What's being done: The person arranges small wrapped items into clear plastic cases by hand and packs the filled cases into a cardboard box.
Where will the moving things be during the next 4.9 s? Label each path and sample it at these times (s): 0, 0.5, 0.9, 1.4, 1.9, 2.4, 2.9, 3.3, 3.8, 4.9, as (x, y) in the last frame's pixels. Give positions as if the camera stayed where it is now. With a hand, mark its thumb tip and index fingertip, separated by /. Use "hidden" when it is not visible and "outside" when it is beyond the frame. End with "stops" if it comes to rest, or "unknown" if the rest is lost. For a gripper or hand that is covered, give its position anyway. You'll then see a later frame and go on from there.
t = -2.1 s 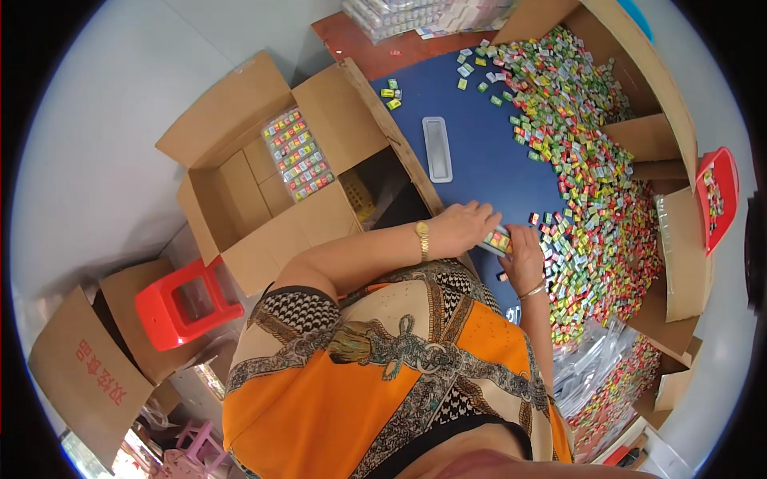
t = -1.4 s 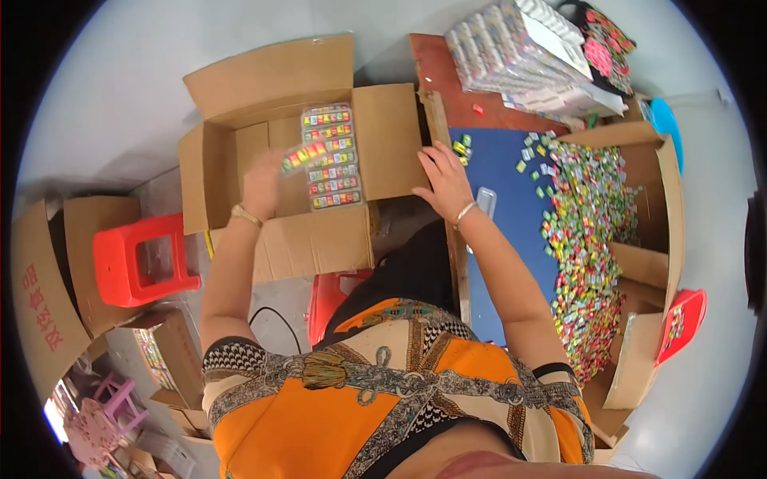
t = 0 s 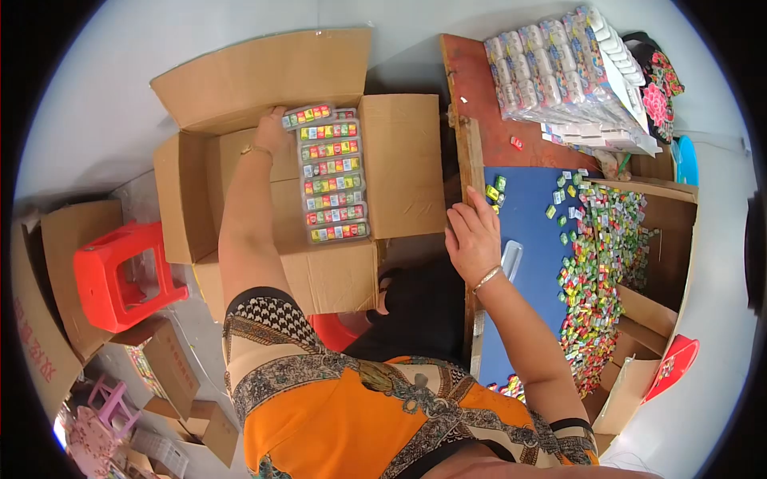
filled clear candy case: (308, 115) (320, 111) (324, 114) stops
left hand: (287, 130)/(288, 110) (290, 105)/(294, 105) (298, 114)/(293, 118) (306, 113)/(292, 106) (308, 117)/(293, 111) (305, 120)/(291, 122) (295, 111)/(289, 117) (295, 114)/(291, 113) (297, 114)/(291, 111) (334, 127)/(328, 116)

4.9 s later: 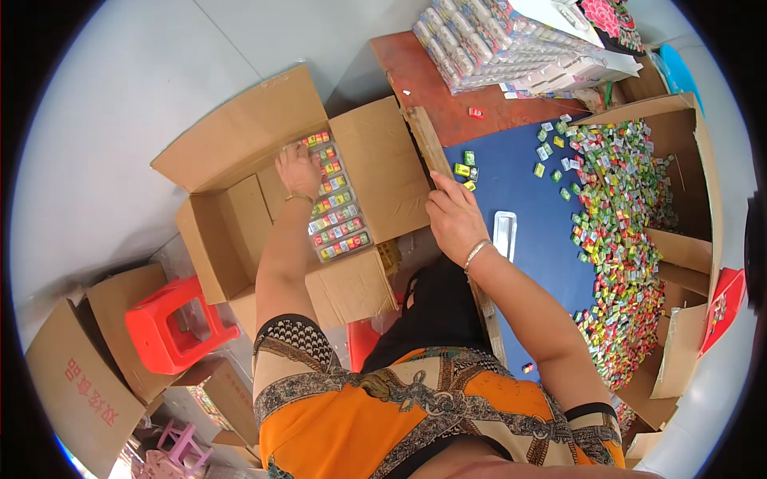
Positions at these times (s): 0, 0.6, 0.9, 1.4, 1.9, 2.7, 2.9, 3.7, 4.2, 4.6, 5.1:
stack of clear plastic trays: (505, 236) (505, 236) (505, 236) (502, 248) (528, 281) (538, 289) (541, 298) (528, 265) stops
clear plastic case tray: hidden hidden hidden hidden hidden hidden hidden (541, 343) (555, 370) (552, 358) (547, 369)
left hand: (312, 155)/(306, 148) (322, 163)/(317, 150) (424, 279)/(432, 268) (507, 281)/(513, 258) (521, 314)/(536, 293) (541, 312)/(539, 307) (540, 322)/(538, 317) (526, 305)/(535, 292) (523, 352)/(544, 346) (516, 345)/(533, 332) (540, 328)/(552, 323)
right hand: (436, 216)/(430, 207) (436, 216)/(432, 209) (429, 214)/(427, 210) (545, 345)/(544, 340) (610, 264)/(624, 254) (534, 325)/(537, 319) (538, 332)/(535, 331) (530, 349)/(536, 345) (564, 339)/(576, 332) (554, 348)/(564, 337) (552, 341)/(562, 331)

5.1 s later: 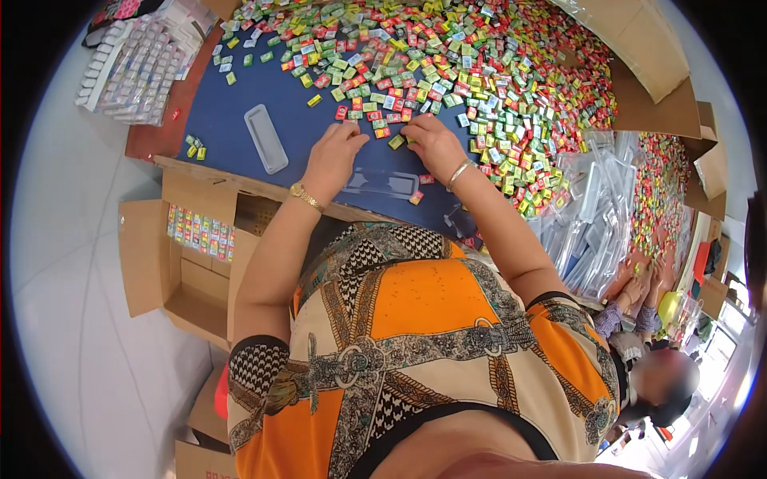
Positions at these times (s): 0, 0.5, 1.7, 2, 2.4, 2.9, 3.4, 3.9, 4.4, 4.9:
row of red, green and yellow wrapped candies: hidden (391, 143) (361, 145) (385, 148) (388, 152) (387, 152) (389, 151) (382, 153) (377, 186) (373, 182)
left hand: (362, 153)/(366, 137) (377, 153)/(382, 137) (355, 159)/(353, 139) (364, 160)/(364, 136) (371, 161)/(373, 140) (347, 146)/(351, 131) (349, 164)/(347, 143) (368, 167)/(370, 144) (356, 196)/(358, 181) (355, 191)/(352, 172)
right hand: (411, 145)/(404, 128) (408, 147)/(401, 131) (375, 150)/(372, 135) (409, 160)/(407, 136) (419, 143)/(419, 123) (419, 146)/(425, 134) (412, 159)/(412, 138) (403, 161)/(394, 139) (400, 193)/(396, 181) (400, 188)/(402, 180)

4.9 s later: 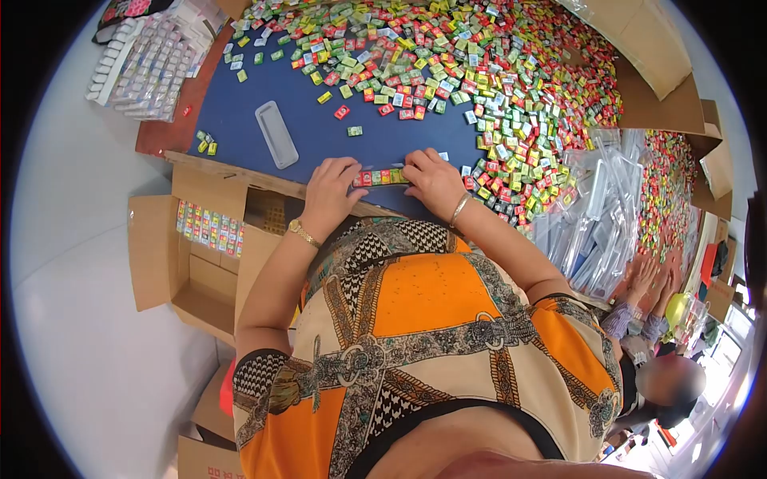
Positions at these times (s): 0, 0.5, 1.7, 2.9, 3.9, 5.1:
stack of clear plastic trays: (277, 134) (272, 128) (285, 135) (296, 140) stops
left hand: (363, 186)/(361, 167) (279, 137)/(263, 128) (298, 145)/(284, 134) (391, 145)/(382, 129) (369, 147)/(363, 137) (365, 159)/(357, 141)
right hand: (408, 183)/(410, 175) (387, 147)/(389, 140) (399, 184)/(401, 179) (411, 140)/(411, 124) (417, 136)/(419, 127) (424, 139)/(422, 120)

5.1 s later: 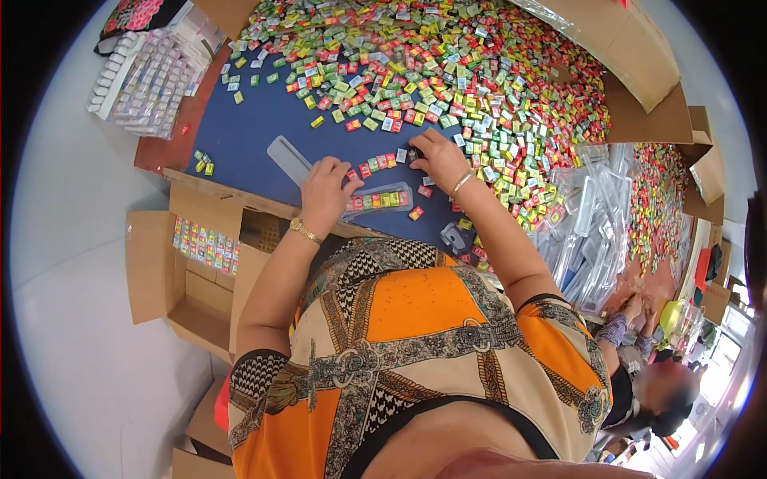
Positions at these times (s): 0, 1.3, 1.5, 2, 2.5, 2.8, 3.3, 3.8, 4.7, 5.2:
row of red, green and blue wrapped candies: (381, 162) (378, 161) (378, 161) (378, 161) (378, 161) (377, 162) (375, 163) (377, 196) (383, 203) (376, 203)
left hand: (357, 183)/(349, 165) (344, 175)/(343, 151) (339, 180)/(337, 160) (337, 182)/(331, 164) (341, 178)/(339, 155) (348, 181)/(353, 156) (362, 177)/(364, 158) (361, 207)/(364, 190) (366, 220)/(373, 203) (360, 218)/(359, 194)
right hand: (414, 163)/(412, 145) (376, 134)/(368, 126) (375, 132)/(367, 128) (340, 162)/(339, 156) (414, 169)/(409, 145) (404, 173)/(397, 148) (395, 167)/(388, 150) (398, 200)/(391, 183) (398, 212)/(397, 201) (400, 212)/(395, 192)

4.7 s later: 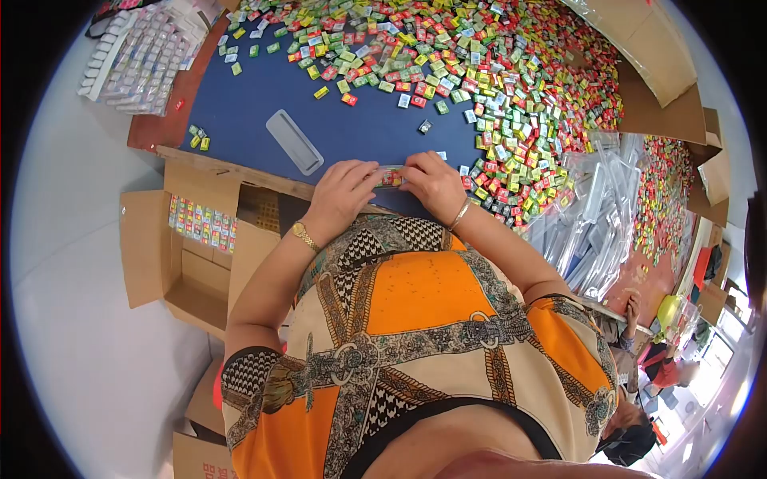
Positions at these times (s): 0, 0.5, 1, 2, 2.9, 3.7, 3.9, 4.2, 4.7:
stack of clear plastic trays: (294, 141) (294, 141) (294, 135) (307, 127) (313, 124) (280, 132) stops
red wrapped candy: (349, 99) (349, 99) (349, 99) (349, 99) (349, 99) (360, 107) (362, 109) (359, 105) (367, 108)
pale blue wrapped candy: (404, 101) (404, 101) (404, 101) (404, 101) (404, 101) (404, 101) (396, 106) (389, 105) (378, 103)
left hand: (371, 196)/(380, 178) (365, 193)/(365, 169) (306, 142)/(278, 136) (313, 133)/(320, 129) (319, 134)/(325, 126) (351, 107)/(354, 100) (362, 109)/(359, 104) (367, 112)/(355, 111) (343, 95)/(341, 86)
right hand: (405, 188)/(405, 177) (408, 189)/(403, 167) (371, 166)/(374, 148) (315, 153)/(322, 149) (329, 146)/(331, 147) (403, 112)/(404, 104) (400, 110)/(401, 102) (384, 105)/(391, 101) (388, 97)/(389, 90)

